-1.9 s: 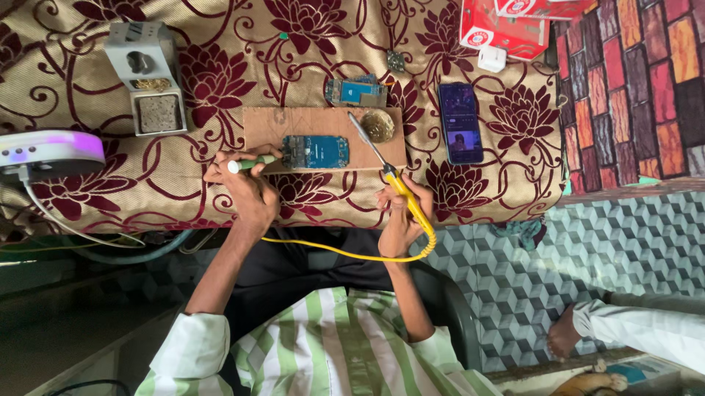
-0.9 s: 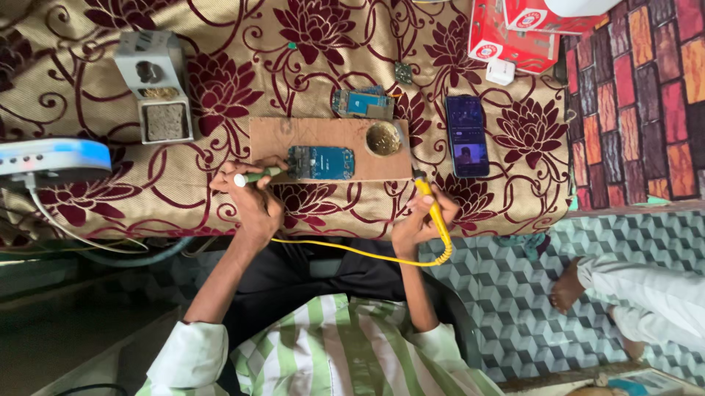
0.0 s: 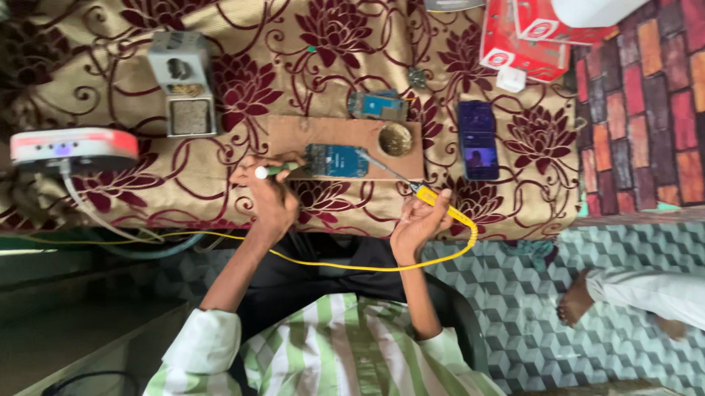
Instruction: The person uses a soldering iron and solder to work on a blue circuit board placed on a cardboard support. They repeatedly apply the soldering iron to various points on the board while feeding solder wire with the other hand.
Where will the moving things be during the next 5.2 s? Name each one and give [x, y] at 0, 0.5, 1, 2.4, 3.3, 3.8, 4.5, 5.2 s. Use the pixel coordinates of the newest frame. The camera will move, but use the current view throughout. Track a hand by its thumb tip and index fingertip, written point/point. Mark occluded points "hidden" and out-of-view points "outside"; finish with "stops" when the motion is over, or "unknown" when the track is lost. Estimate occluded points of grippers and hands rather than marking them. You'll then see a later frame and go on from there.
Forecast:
yellow soldering iron: [423, 194] [395, 194] [393, 192] [375, 164] [385, 178] [387, 181] [378, 202] [397, 176]
right hand: [451, 195]/[431, 201] [415, 188]/[405, 198] [411, 185]/[405, 196] [369, 144]/[387, 163] [362, 166]/[387, 181] [361, 170]/[387, 181] [367, 216]/[370, 191] [409, 170]/[400, 173]

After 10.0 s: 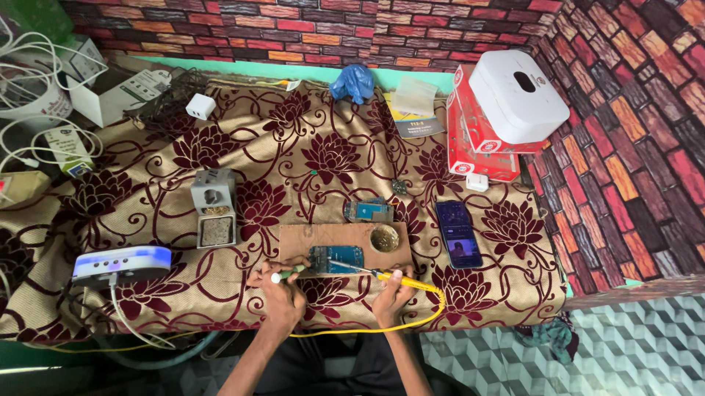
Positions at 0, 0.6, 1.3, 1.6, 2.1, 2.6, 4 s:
yellow soldering iron: [390, 277] [390, 275] [390, 274] [419, 267] [422, 260] [433, 271] [376, 258]
right hand: [397, 271]/[388, 277] [398, 269]/[392, 276] [399, 268]/[395, 266] [437, 262]/[425, 273] [434, 255]/[425, 268] [453, 269]/[436, 278] [373, 251]/[383, 256]

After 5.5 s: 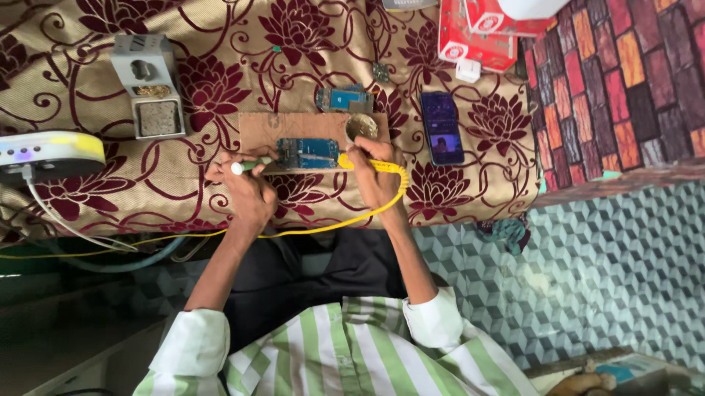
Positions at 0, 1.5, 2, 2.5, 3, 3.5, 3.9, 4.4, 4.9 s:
yellow soldering iron: [355, 162] [391, 179] [373, 158] [365, 160] [360, 148] [347, 123] [351, 138] [355, 139] [349, 137]
right hand: [351, 145]/[365, 156] [387, 193]/[397, 175] [386, 152]/[375, 159] [377, 155]/[369, 162] [351, 139]/[360, 154] [328, 114]/[346, 137] [328, 136]/[348, 147] [336, 130]/[356, 147] [325, 136]/[344, 145]

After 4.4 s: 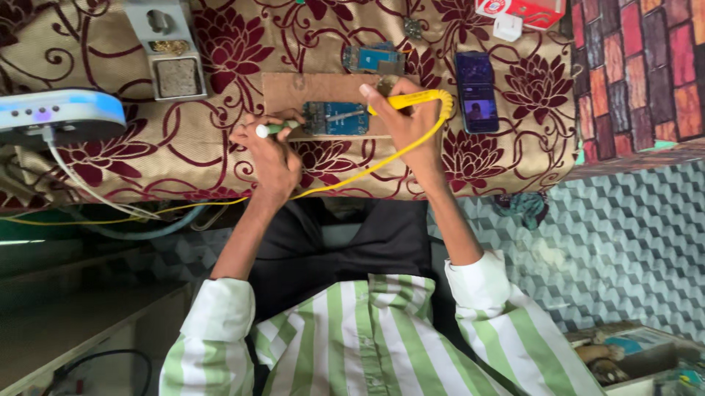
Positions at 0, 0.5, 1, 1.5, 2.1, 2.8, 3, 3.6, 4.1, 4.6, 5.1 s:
yellow soldering iron: [389, 103] [382, 102] [382, 109] [450, 139] [438, 133] [402, 137] [400, 143] [397, 141] [390, 140] [404, 158] [377, 178]
right hand: [369, 93]/[389, 113] [356, 100]/[376, 111] [359, 105]/[383, 120] [458, 137]/[457, 135] [438, 130]/[440, 123] [424, 127]/[407, 141] [420, 129]/[405, 141] [412, 126]/[401, 145] [391, 125]/[397, 146] [384, 150]/[391, 150] [368, 184]/[376, 165]

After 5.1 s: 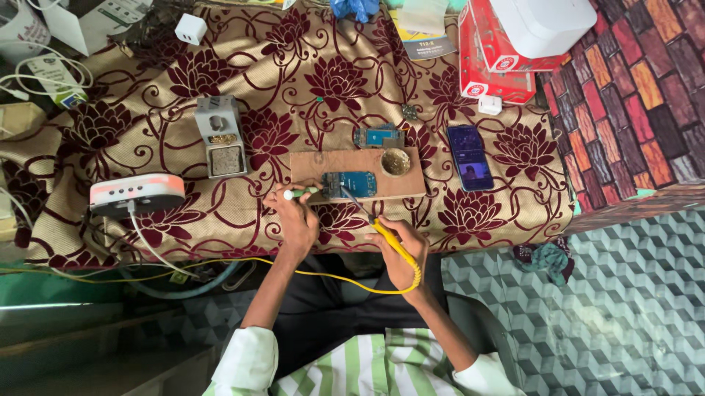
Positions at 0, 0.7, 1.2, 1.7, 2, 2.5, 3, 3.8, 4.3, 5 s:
yellow soldering iron: [382, 230] [379, 229] [382, 226] [388, 232] [385, 231] [384, 225] [383, 204] [380, 218] [387, 222] [382, 212]
green screwdriver with white cap: [302, 192] [301, 192] [304, 193] [300, 195] [300, 194] [296, 196] [295, 198] [274, 200] [288, 193] [294, 194]
left hand: [301, 196]/[302, 191] [301, 203]/[302, 193] [302, 205]/[301, 194] [300, 203]/[301, 193] [300, 200]/[300, 192] [298, 203]/[297, 193] [297, 215]/[293, 195] [273, 202]/[273, 200] [293, 203]/[293, 191] [296, 205]/[296, 192]
right hand: [375, 235]/[381, 219] [379, 236]/[379, 223] [383, 232]/[383, 220] [393, 237]/[392, 227] [391, 235]/[389, 226] [385, 216]/[390, 227] [374, 186]/[387, 202] [364, 221]/[374, 210] [376, 216]/[383, 226] [382, 206]/[381, 216]

